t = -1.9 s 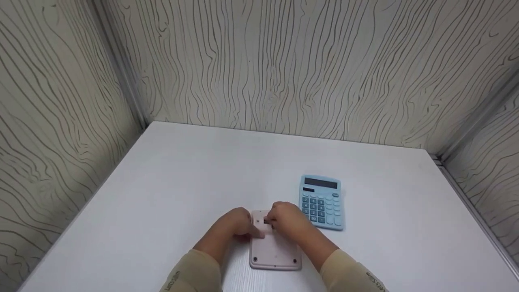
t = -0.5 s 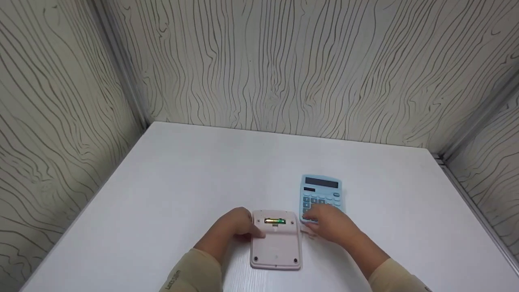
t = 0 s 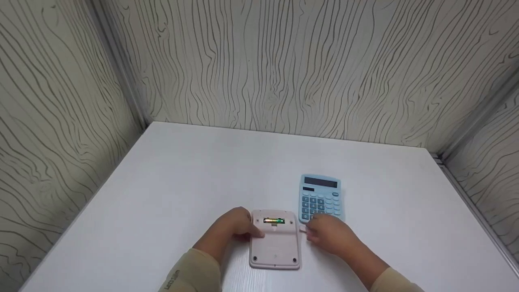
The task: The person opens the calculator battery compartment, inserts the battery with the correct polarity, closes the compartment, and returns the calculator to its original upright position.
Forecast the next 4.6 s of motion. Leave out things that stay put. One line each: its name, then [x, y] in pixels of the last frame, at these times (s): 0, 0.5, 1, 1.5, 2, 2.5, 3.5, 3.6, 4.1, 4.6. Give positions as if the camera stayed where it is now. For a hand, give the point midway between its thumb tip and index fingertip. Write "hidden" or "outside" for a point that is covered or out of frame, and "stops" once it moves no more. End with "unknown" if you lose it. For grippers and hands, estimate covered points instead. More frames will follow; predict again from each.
pink battery cover: [306, 231] [304, 228] [305, 226] [307, 221] [290, 213] [272, 216] [269, 216] [269, 216] [269, 219] [269, 221]
right hand: [312, 241] [312, 239] [313, 236] [315, 230] [300, 223] [283, 226] [279, 231] stops

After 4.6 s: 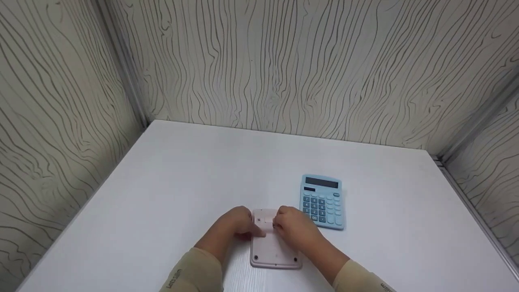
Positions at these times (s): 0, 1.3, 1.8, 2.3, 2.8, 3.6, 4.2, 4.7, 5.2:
pink calculator: [276, 238] [276, 238] [276, 238] [275, 239] [276, 239] [277, 227] [277, 215] [275, 212] [276, 208]
pink battery cover: [270, 221] [275, 222] [275, 222] [275, 222] [275, 222] [275, 210] [275, 197] hidden hidden
left hand: [266, 239] [265, 238] [266, 239] [265, 239] [265, 239] [267, 226] [272, 206] [275, 200] [276, 195]
right hand: [279, 232] [293, 231] [300, 232] [300, 234] [299, 235] [303, 223] [301, 209] [287, 207] [285, 204]

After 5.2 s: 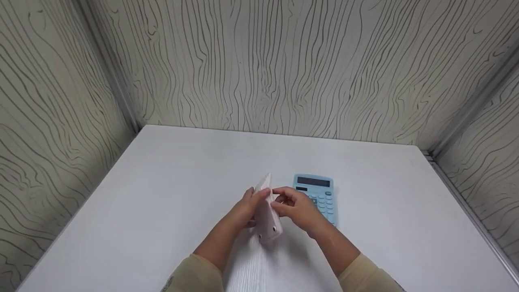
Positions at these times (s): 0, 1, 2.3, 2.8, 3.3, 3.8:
pink calculator: [267, 209] [265, 200] [263, 194] [258, 197] [251, 204] [251, 204]
left hand: [268, 196] [265, 193] [253, 189] [243, 194] [239, 203] [238, 203]
right hand: [276, 205] [276, 221] [283, 212] [280, 211] [272, 217] [270, 218]

